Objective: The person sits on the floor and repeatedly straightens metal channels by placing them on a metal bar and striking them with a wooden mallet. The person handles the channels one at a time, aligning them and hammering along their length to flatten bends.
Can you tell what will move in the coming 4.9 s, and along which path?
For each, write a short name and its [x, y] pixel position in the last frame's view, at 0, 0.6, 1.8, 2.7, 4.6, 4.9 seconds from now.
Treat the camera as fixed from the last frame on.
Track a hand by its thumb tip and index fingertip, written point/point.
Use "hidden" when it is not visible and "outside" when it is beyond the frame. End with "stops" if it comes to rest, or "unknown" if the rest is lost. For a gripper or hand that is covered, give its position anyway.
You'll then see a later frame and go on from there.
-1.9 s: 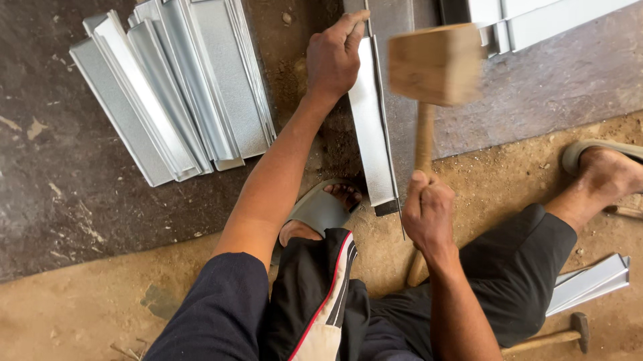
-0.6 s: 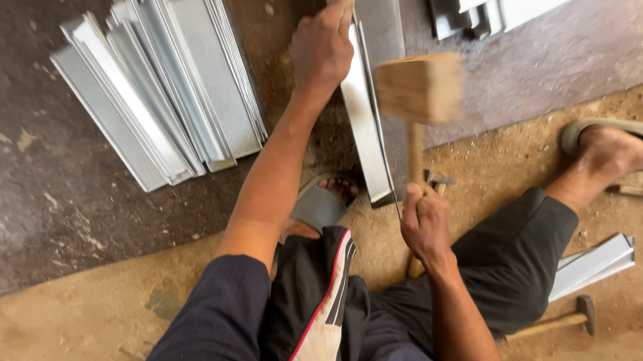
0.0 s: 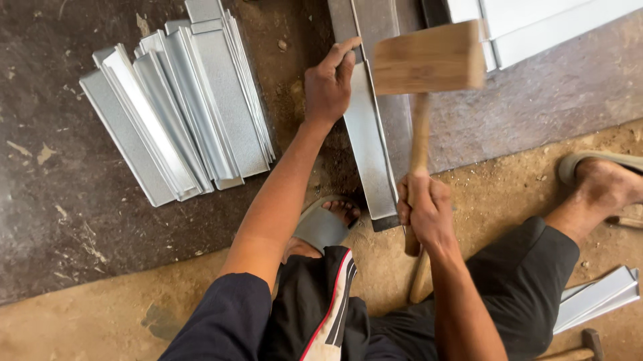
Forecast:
wooden mallet: [428, 64] [453, 73] [410, 114] [424, 109] [493, 194] [493, 194]
galvanized metal channel: [371, 140] [372, 141] [374, 141] [374, 139] [382, 159] [430, 179]
long thin metal rod: [366, 65] [373, 70] [377, 81] [373, 59] [391, 136] [432, 149]
left hand: [353, 57]/[359, 40] [358, 53]/[363, 35] [359, 54]/[362, 34] [363, 113]/[336, 84] [402, 151]/[414, 118] [429, 178]/[437, 158]
right hand: [417, 171]/[403, 197] [422, 173]/[420, 203] [409, 204]/[412, 226] [412, 201]/[413, 223] [397, 198]/[419, 181] [442, 219]/[440, 215]

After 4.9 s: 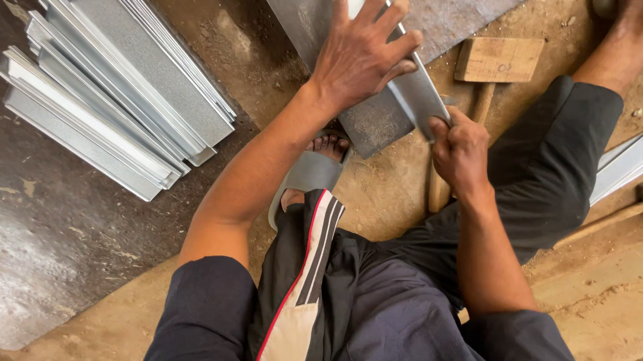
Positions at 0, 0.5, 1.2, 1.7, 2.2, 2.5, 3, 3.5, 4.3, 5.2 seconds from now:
wooden mallet: [498, 63] [498, 63] [496, 57] [451, 79] [435, 106] [452, 124] [441, 81] [417, 72] [418, 19] [471, 62]
galvanized metal channel: [410, 72] [382, 51] [376, 37] [380, 47] [378, 56] [375, 38] [374, 45] [381, 40] [374, 32] [377, 38]
long thin metal rod: [402, 30] outside outside [379, 44] [378, 54] outside outside outside outside [363, 4]
left hand: [407, 72]/[410, 41] [389, 60]/[383, 36] [380, 18]/[368, 11] [374, 18]/[365, 13] [376, 23]/[358, 31] [374, 20]/[364, 19] [375, 21]/[365, 17] [376, 12]/[368, 8] outside outside
right hand: [436, 116]/[433, 112] [391, 109]/[394, 121] [460, 123]/[478, 125] [450, 176]/[443, 196] [444, 188]/[445, 204] [451, 200]/[444, 211] [442, 178]/[440, 193] [435, 162]/[444, 183] [434, 130]/[437, 157] [458, 154]/[455, 169]

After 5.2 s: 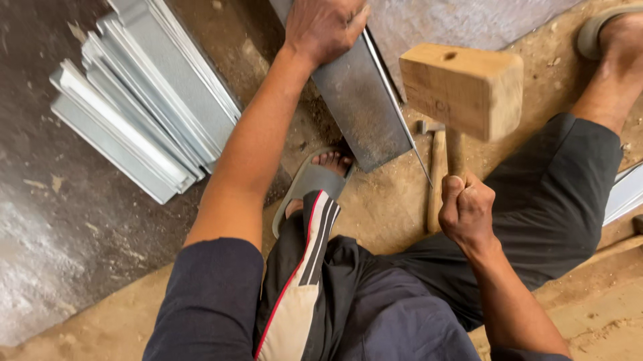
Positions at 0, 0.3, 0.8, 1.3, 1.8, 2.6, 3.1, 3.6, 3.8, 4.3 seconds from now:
wooden mallet: [460, 92] [422, 109] [427, 94] outside outside outside outside outside outside outside
galvanized metal channel: [380, 70] [381, 69] [379, 61] [376, 55] stops
long thin metal rod: [369, 42] [368, 37] outside outside outside outside outside stops
left hand: [366, 12]/[355, 13] [363, 4]/[355, 1] [401, 100]/[390, 83] [403, 98]/[387, 86] [406, 101]/[391, 80] [409, 101]/[393, 82] [408, 101]/[391, 81] [409, 100]/[389, 82] [408, 98]/[390, 84] [409, 95]/[392, 83]
right hand: [451, 173]/[449, 188] [446, 175]/[456, 190] [438, 166]/[445, 188] [435, 99]/[426, 133] [420, 93]/[420, 121] [417, 85]/[417, 106] [422, 109]/[421, 129] [420, 113]/[419, 135] [417, 106]/[420, 131] [413, 88]/[414, 104]

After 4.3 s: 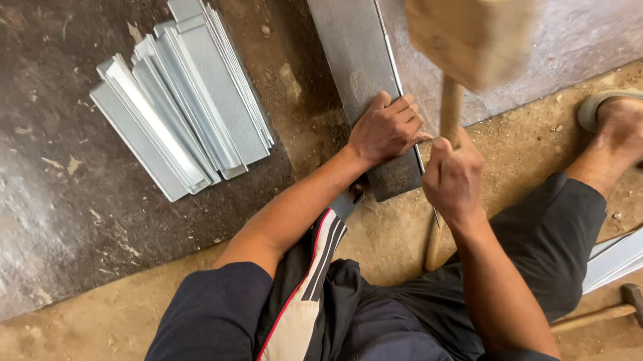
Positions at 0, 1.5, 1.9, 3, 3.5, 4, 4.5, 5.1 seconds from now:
wooden mallet: [470, 38] [427, 86] [465, 97] [493, 163] [465, 175] [460, 172] [557, 117] [488, 116]
galvanized metal channel: [404, 100] [408, 121] [408, 114] [405, 124] [403, 130] [413, 126] [423, 120] [375, 125]
long thin metal rod: [387, 38] [391, 55] [393, 61] [400, 103] [395, 104] [400, 104] [405, 105] [368, 52]
left hand: [428, 137]/[414, 125] [429, 170]/[425, 166] [427, 171]/[423, 167] [403, 82]/[394, 81] [394, 83]/[388, 77] unknown
right hand: [435, 133]/[433, 146] [445, 184]/[446, 203] [456, 194]/[454, 210] [459, 224]/[454, 237] [459, 253]/[454, 266] [456, 251]/[453, 263] [448, 181]/[450, 181] [418, 194]/[424, 193]

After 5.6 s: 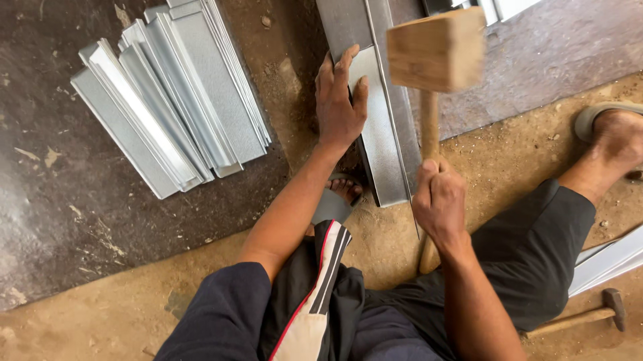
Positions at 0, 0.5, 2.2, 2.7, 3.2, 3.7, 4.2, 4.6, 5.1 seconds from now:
wooden mallet: [436, 52] [434, 59] [483, 145] [510, 165] stops
galvanized metal channel: [380, 128] [378, 123] hidden [301, 98] [340, 183] [299, 156] [302, 161] [302, 161] [278, 172]
long thin metal rod: [375, 46] [373, 42] hidden outside outside [516, 142] hidden hidden hidden
right hand: [428, 159]/[424, 187] [426, 163]/[426, 190] [467, 232]/[450, 246] [468, 178]/[463, 165] [579, 163]/[545, 162] [605, 123]/[598, 129] [446, 144]/[445, 141] [362, 155]/[365, 137] [317, 162]/[310, 158]

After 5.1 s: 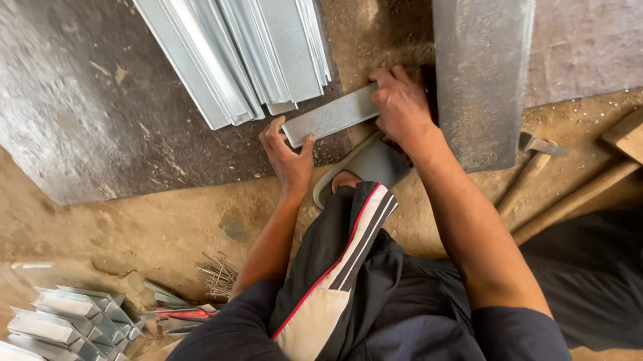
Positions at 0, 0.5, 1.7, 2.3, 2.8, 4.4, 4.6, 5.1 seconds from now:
galvanized metal channel: [335, 115] [327, 113] outside outside outside hidden hidden hidden
long flat steel bar: [482, 45] [482, 45] outside outside outside outside stops
left hand: [310, 134]/[279, 116] [308, 153]/[285, 131] [500, 101]/[515, 91] [535, 101]/[547, 93] [535, 102]/[544, 94] [530, 65]/[542, 51] [527, 66]/[533, 56] [528, 55]/[545, 37]
right hand: [383, 107]/[375, 101] [407, 118]/[410, 119] [475, 147]/[551, 108] outside outside outside outside unknown

